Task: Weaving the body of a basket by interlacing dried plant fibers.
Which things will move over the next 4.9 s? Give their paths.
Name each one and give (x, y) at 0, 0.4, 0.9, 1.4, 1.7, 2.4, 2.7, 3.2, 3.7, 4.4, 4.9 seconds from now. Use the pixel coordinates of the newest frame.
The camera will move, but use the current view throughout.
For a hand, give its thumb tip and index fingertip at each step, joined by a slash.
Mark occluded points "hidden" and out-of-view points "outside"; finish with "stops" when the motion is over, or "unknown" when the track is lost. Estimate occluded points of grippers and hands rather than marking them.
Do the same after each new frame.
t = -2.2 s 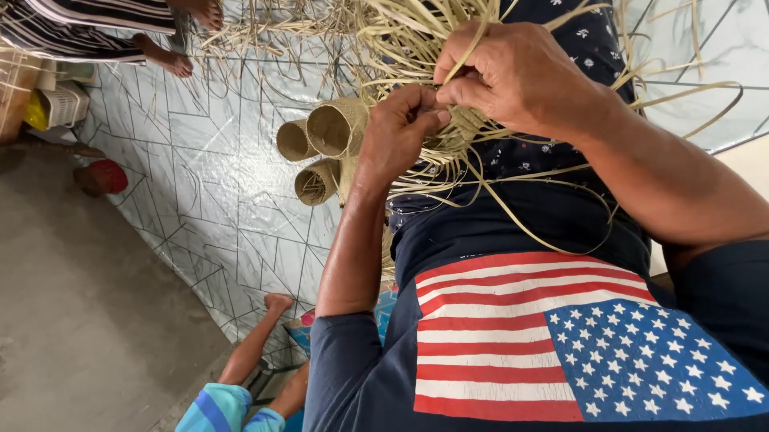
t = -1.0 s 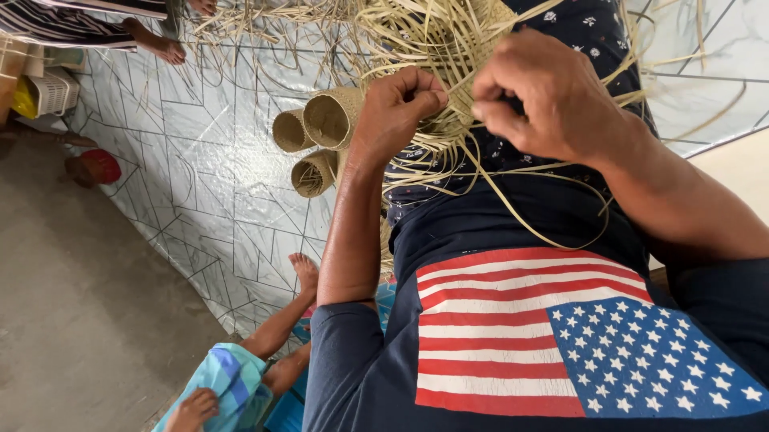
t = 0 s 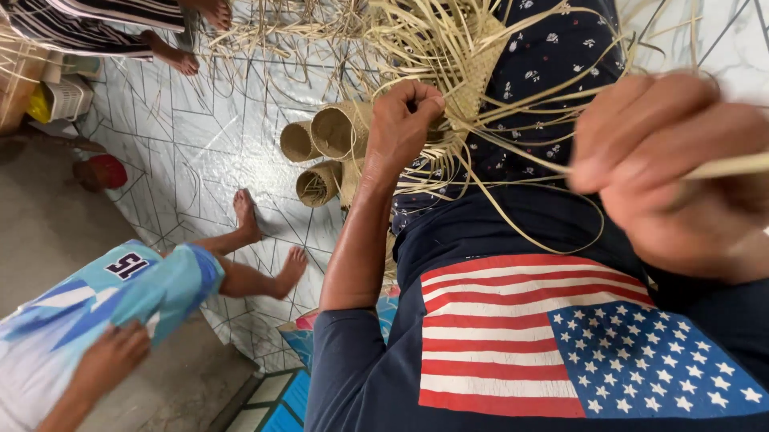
partly woven straw basket: (459, 84) (472, 88) (479, 87) (462, 94) (462, 96) (471, 82) (468, 84) (468, 80) (464, 86) (463, 94) (469, 85)
left hand: (446, 102)/(445, 102) (453, 112)/(457, 110) (464, 112)/(463, 114) (452, 110)/(449, 117) (459, 116)/(449, 126) (456, 100)/(450, 107) (459, 104)/(457, 103) (473, 97)/(462, 114) (464, 106)/(456, 114) (458, 96)/(456, 105) (468, 92)/(463, 89)
right hand: (650, 195)/(631, 185) (483, 118)/(493, 122) (480, 128)/(484, 122) (493, 118)/(484, 90) (462, 94)/(460, 84) (479, 148)/(483, 158) (492, 108)/(498, 108) (490, 89)/(484, 93) (479, 81)/(477, 72) (471, 77)/(474, 80) (515, 141)/(526, 135)

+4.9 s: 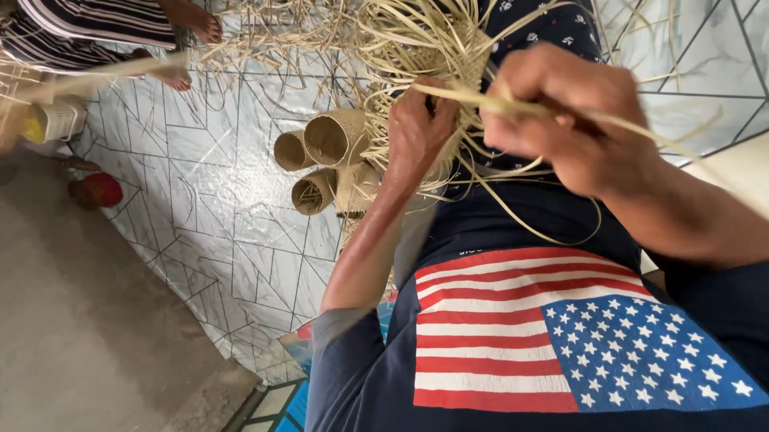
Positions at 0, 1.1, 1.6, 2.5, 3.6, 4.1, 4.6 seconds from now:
left hand: (454, 92)/(449, 89) (458, 106)/(450, 109) (453, 105)/(455, 100) (454, 89)/(449, 93) (445, 97)/(442, 92) (440, 95)/(433, 91) (452, 84)/(437, 73)
right hand: (496, 135)/(506, 129) (447, 22)/(448, 22) (443, 54)/(453, 50) (473, 112)/(485, 114) (453, 80)/(456, 67) (460, 122)/(462, 111) unknown

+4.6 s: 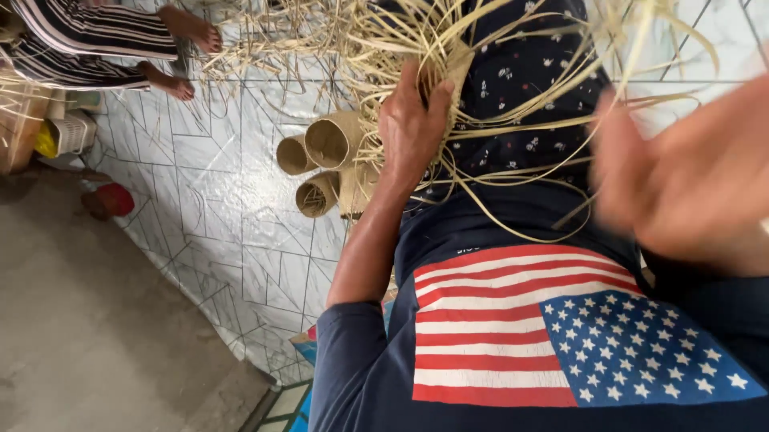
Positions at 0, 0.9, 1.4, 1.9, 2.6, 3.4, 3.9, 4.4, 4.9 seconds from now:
partly woven straw basket: (445, 86) (427, 110) (423, 106) (409, 103) (416, 115) (414, 108) (418, 93) (419, 85) (413, 91)
left hand: (443, 89)/(427, 79) outside/(215, 13) (406, 133)/(404, 133) (389, 117)/(394, 126) (403, 127)/(402, 118) (404, 110)/(402, 117) (404, 103)/(399, 123) (427, 107)/(415, 109) (428, 106)/(415, 101)

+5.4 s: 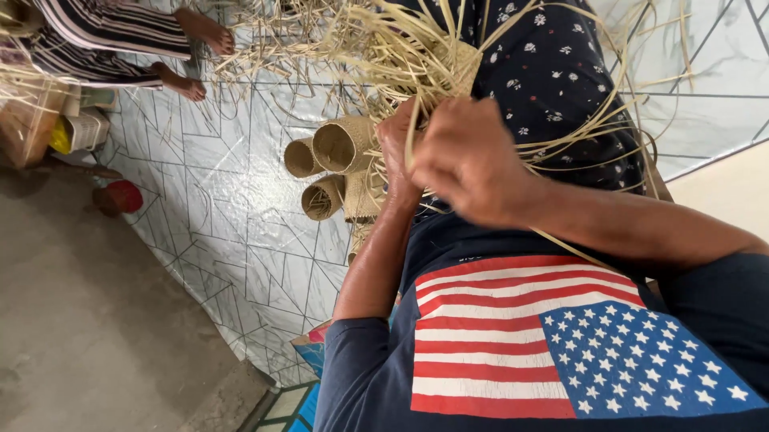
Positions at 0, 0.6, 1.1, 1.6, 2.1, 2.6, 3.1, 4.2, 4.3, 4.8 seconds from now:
partly woven straw basket: (442, 91) (442, 98) (430, 108) (434, 107) (442, 103) (444, 105) (435, 112) (431, 110) (432, 105) (432, 112)
left hand: (442, 124)/(446, 123) (448, 126)/(423, 107) (428, 113)/(410, 105) (416, 122)/(414, 118) (428, 116)/(427, 116) (426, 119)/(429, 115) (424, 115)/(425, 112) (420, 107)/(415, 111) (422, 110)/(417, 111) (421, 110)/(412, 116)
right hand: (414, 166)/(422, 181) (443, 107)/(429, 104) (448, 125)/(434, 93) (453, 123)/(449, 82) (486, 163)/(476, 121) (500, 90)/(492, 110) (450, 101)/(446, 103) (442, 115)/(451, 117) (437, 107)/(450, 117) (405, 68)/(401, 71)

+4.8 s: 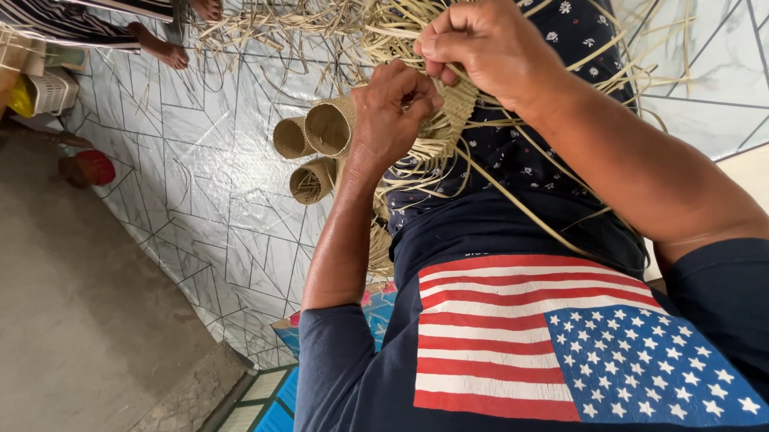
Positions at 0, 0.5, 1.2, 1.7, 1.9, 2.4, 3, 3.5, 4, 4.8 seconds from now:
partly woven straw basket: (449, 101) (445, 100) (447, 104) (443, 102) (444, 102) (434, 103) (445, 96) (448, 85) (453, 95) (454, 102)
left hand: (436, 98)/(426, 104) (432, 99)/(426, 106) (439, 100)/(433, 103) (428, 98)/(425, 106) (431, 92)/(422, 108) (422, 91)/(424, 97) (429, 83)/(423, 95) (433, 92)/(440, 97) (450, 91)/(440, 96) (447, 95)/(440, 107)
right hand: (427, 51)/(423, 54) (446, 74)/(453, 76) (422, 78)/(433, 70) (415, 77)/(425, 69) (412, 73)/(421, 68) (426, 83)/(436, 83) (465, 95)/(465, 87) (474, 108)/(491, 106) (429, 51)/(430, 64) (437, 73)/(442, 63)

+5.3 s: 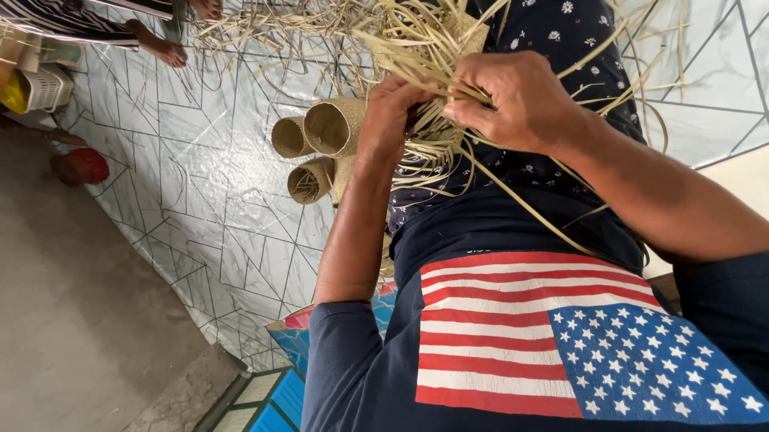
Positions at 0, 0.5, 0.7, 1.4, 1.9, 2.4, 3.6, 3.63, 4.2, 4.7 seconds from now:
partly woven straw basket: (442, 94) (455, 91) (452, 89) (451, 90) (458, 98) stops
left hand: (427, 90)/(431, 91) (446, 89)/(440, 103) (440, 86)/(443, 92) (439, 83)/(439, 91) (455, 97)/(444, 99) (432, 87)/(436, 92) (456, 102)/(449, 107) (456, 99)/(450, 103) (450, 91)/(444, 94) (448, 93)/(439, 98)
right hand: (451, 109)/(463, 106) (477, 96)/(480, 95) (470, 107)/(497, 105) (464, 93)/(461, 102) (445, 61)/(447, 64) (468, 102)/(467, 97) (442, 26)/(442, 40) (442, 20)/(443, 40) (456, 79)/(466, 75) (476, 114)/(507, 117)

